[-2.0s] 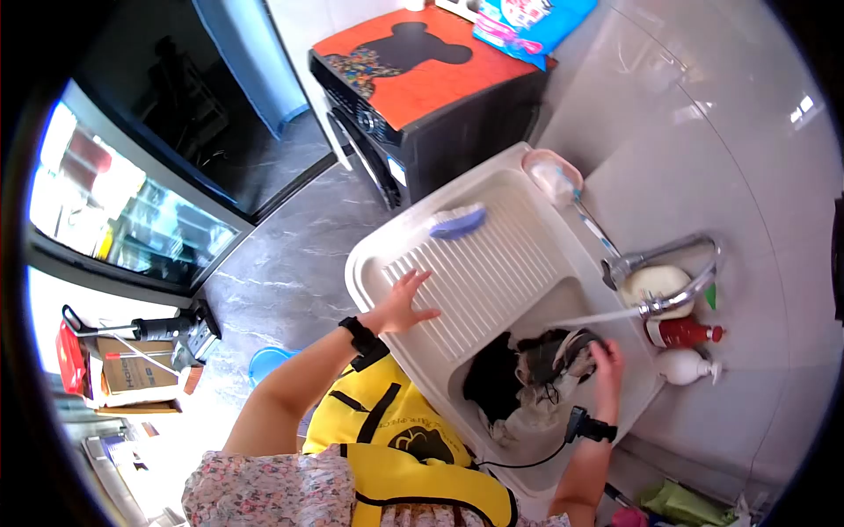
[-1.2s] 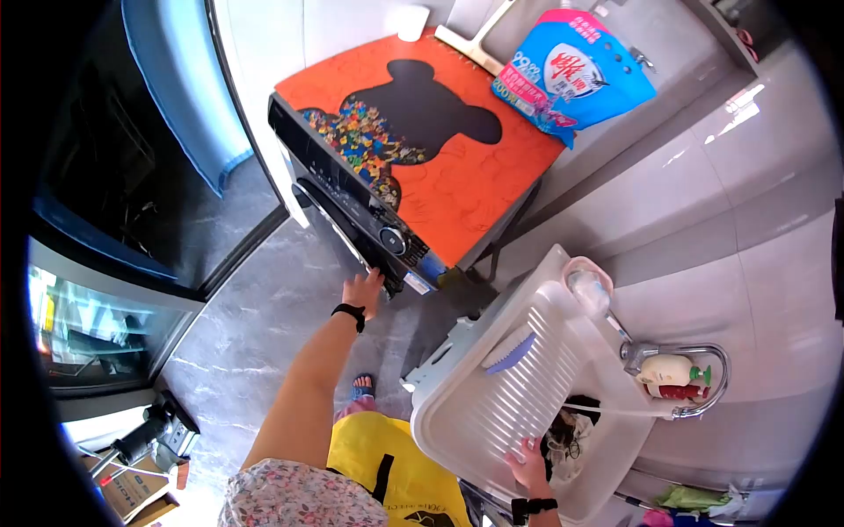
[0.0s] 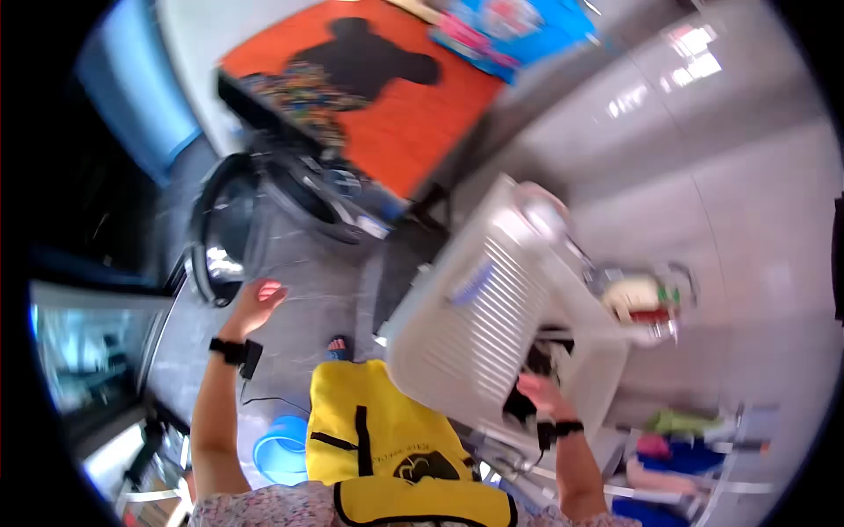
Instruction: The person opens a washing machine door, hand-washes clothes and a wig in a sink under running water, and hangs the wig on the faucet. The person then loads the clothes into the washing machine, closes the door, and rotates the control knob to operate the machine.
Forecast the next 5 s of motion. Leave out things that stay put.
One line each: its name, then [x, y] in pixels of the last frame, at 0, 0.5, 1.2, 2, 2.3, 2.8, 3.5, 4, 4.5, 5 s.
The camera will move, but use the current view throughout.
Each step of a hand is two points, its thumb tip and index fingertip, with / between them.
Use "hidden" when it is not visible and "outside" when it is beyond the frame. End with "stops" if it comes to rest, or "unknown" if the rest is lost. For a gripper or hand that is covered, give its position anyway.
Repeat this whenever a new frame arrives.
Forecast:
small gray-brown garment: [539, 357] [539, 357] [619, 358] [603, 345] [592, 347] [583, 349] [576, 350] [578, 347] [600, 344] [579, 373]
left hand: [287, 288]/[283, 284] [522, 392]/[520, 385] [574, 338]/[565, 344] [596, 330]/[597, 342] [583, 327]/[584, 344] [593, 327]/[593, 339] [574, 343]/[575, 343] [569, 316]/[565, 328] [591, 327]/[583, 336] [578, 375]/[572, 370]
right hand: [519, 387]/[514, 379] [604, 329]/[598, 325] [623, 343]/[617, 343] [600, 340]/[603, 336] [594, 337]/[591, 343] [583, 340]/[572, 341] [589, 328]/[581, 337] [600, 331]/[590, 339] [599, 334]/[596, 341] [565, 361]/[556, 365]

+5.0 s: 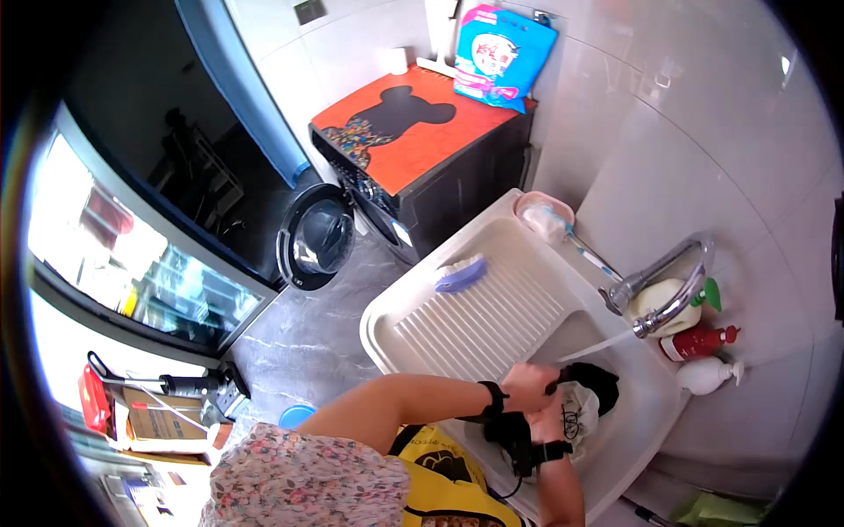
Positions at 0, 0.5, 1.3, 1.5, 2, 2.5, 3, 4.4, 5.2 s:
small gray-brown garment: [553, 387] [505, 386] [355, 249] hidden hidden hidden hidden hidden hidden
dark brown garment: [508, 437] [508, 437] [508, 437] [508, 437] [508, 437] [508, 437] [519, 406] [546, 375] [589, 350]
white garment: [578, 415] [578, 415] [578, 415] [578, 415] [578, 415] [564, 422] [595, 435] stops
left hand: [553, 392]/[548, 384] [505, 390]/[506, 378] [342, 253]/[350, 255] [338, 236]/[346, 239] [357, 280]/[360, 289] [471, 329]/[474, 337] [500, 345]/[499, 351] [521, 363]/[518, 368] [597, 318]/[600, 340]
right hand: [552, 379]/[538, 379] [523, 372]/[507, 372] [488, 449]/[491, 451] [487, 453]/[492, 453] [533, 442]/[536, 437] [580, 429]/[585, 427] [501, 431]/[513, 421] [526, 395]/[545, 387] [590, 344]/[603, 337]

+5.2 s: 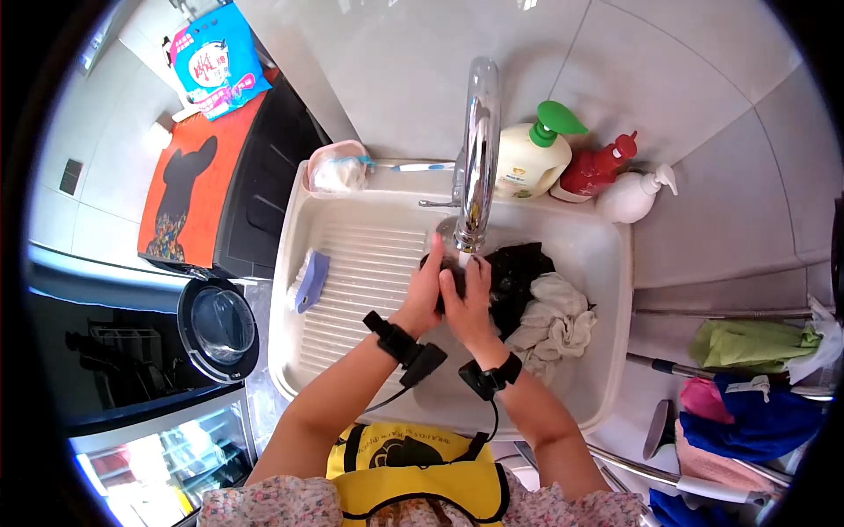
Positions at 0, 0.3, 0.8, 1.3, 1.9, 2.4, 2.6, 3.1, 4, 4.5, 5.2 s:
dark brown garment: [451, 279] [448, 287] [425, 326] [454, 318] [455, 284] [461, 297] [471, 320] [462, 344] [446, 294] [452, 296] [467, 296]
left hand: [438, 238]/[463, 253] [449, 262]/[459, 275] [415, 302]/[427, 302] [432, 305]/[443, 313] [436, 245]/[473, 265] [462, 271]/[462, 273] [459, 288]/[461, 289] [454, 373]/[459, 358] [440, 285]/[455, 266] [423, 252]/[443, 256] [453, 257]/[478, 271]
right hand: [445, 275]/[459, 253] [451, 275]/[455, 272] [474, 298]/[466, 301] [468, 314]/[453, 286] [460, 290]/[464, 272] [474, 268]/[468, 281] [478, 275]/[476, 296] [463, 310]/[452, 294] [482, 282]/[458, 272] [471, 265]/[473, 247] [452, 279]/[465, 275]

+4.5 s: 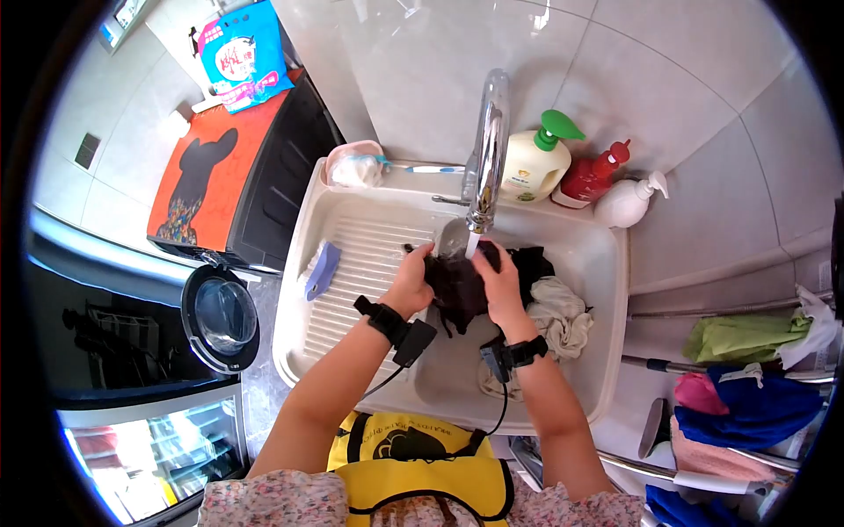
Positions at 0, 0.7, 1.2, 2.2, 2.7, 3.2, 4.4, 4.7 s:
dark brown garment: [459, 285] [474, 282] [433, 288] [467, 283] [462, 288] [459, 304] [465, 297] [469, 298]
left hand: [433, 243]/[451, 248] [462, 245]/[484, 260] [417, 258]/[449, 261] [461, 245]/[478, 256] [449, 240]/[479, 258] [440, 263]/[459, 273] [446, 364]/[445, 366] [399, 333]/[407, 337]
right hand: [478, 254]/[480, 241] [461, 263]/[473, 261] [487, 291]/[477, 308] [479, 258]/[490, 256] [458, 270]/[464, 255] [473, 272]/[467, 262] [450, 340]/[466, 323] [463, 344]/[475, 323]

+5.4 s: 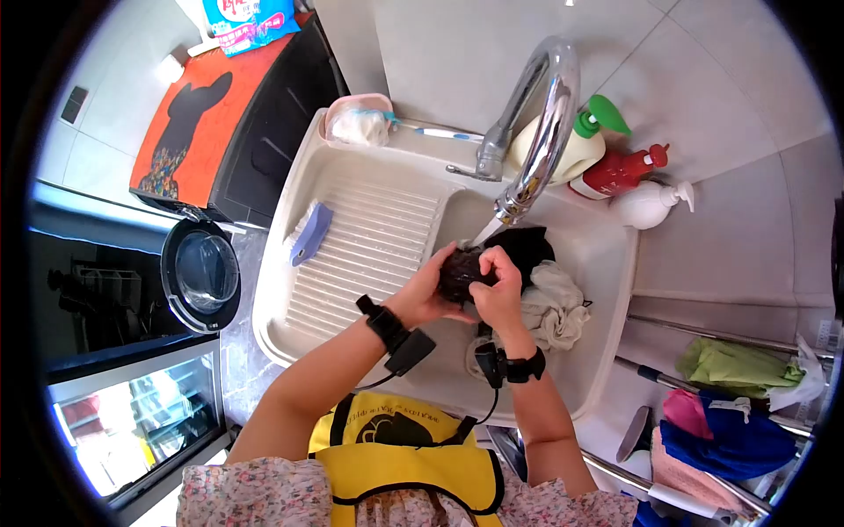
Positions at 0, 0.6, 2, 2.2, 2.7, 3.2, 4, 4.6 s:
dark brown garment: [463, 274] [504, 253] [451, 278] [441, 357] [451, 327] [453, 282] [453, 298] [464, 280]
left hand: [458, 251]/[473, 267] [470, 233]/[481, 239] [457, 276]/[444, 258] [447, 346]/[439, 331] [423, 307]/[403, 310] [420, 246]/[407, 236] [374, 285]/[368, 283] [366, 306]/[362, 305]
right hand: [477, 284]/[486, 274] [565, 261]/[566, 241] [468, 262]/[446, 265] [444, 321]/[426, 330] [472, 371]/[495, 345] [463, 314]/[489, 300] [452, 325]/[457, 312] [458, 337]/[469, 288]

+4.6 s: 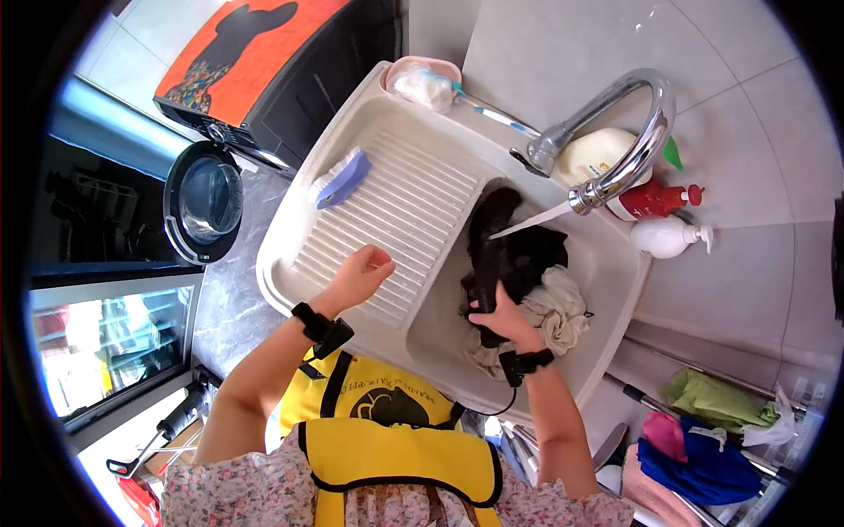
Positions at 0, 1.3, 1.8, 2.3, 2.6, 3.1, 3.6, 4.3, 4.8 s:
dark brown garment: [489, 263] [507, 253] [542, 266] [539, 240] [533, 265] [521, 250] [513, 242] [498, 259] [491, 332]
left hand: [393, 266]/[387, 264] [470, 239]/[473, 263] [503, 212]/[517, 225] [499, 210]/[520, 252] [508, 210]/[531, 231] [519, 211]/[546, 232] [492, 197]/[518, 224] [507, 268]/[504, 246] [484, 387]/[509, 371]
right hand: [471, 318]/[490, 272] [518, 269]/[526, 245] [590, 295]/[604, 257] [544, 257]/[565, 233] [576, 300]/[586, 266] [565, 218]/[532, 204] [538, 235]/[543, 213] [522, 231]/[502, 230] [465, 294]/[470, 299]

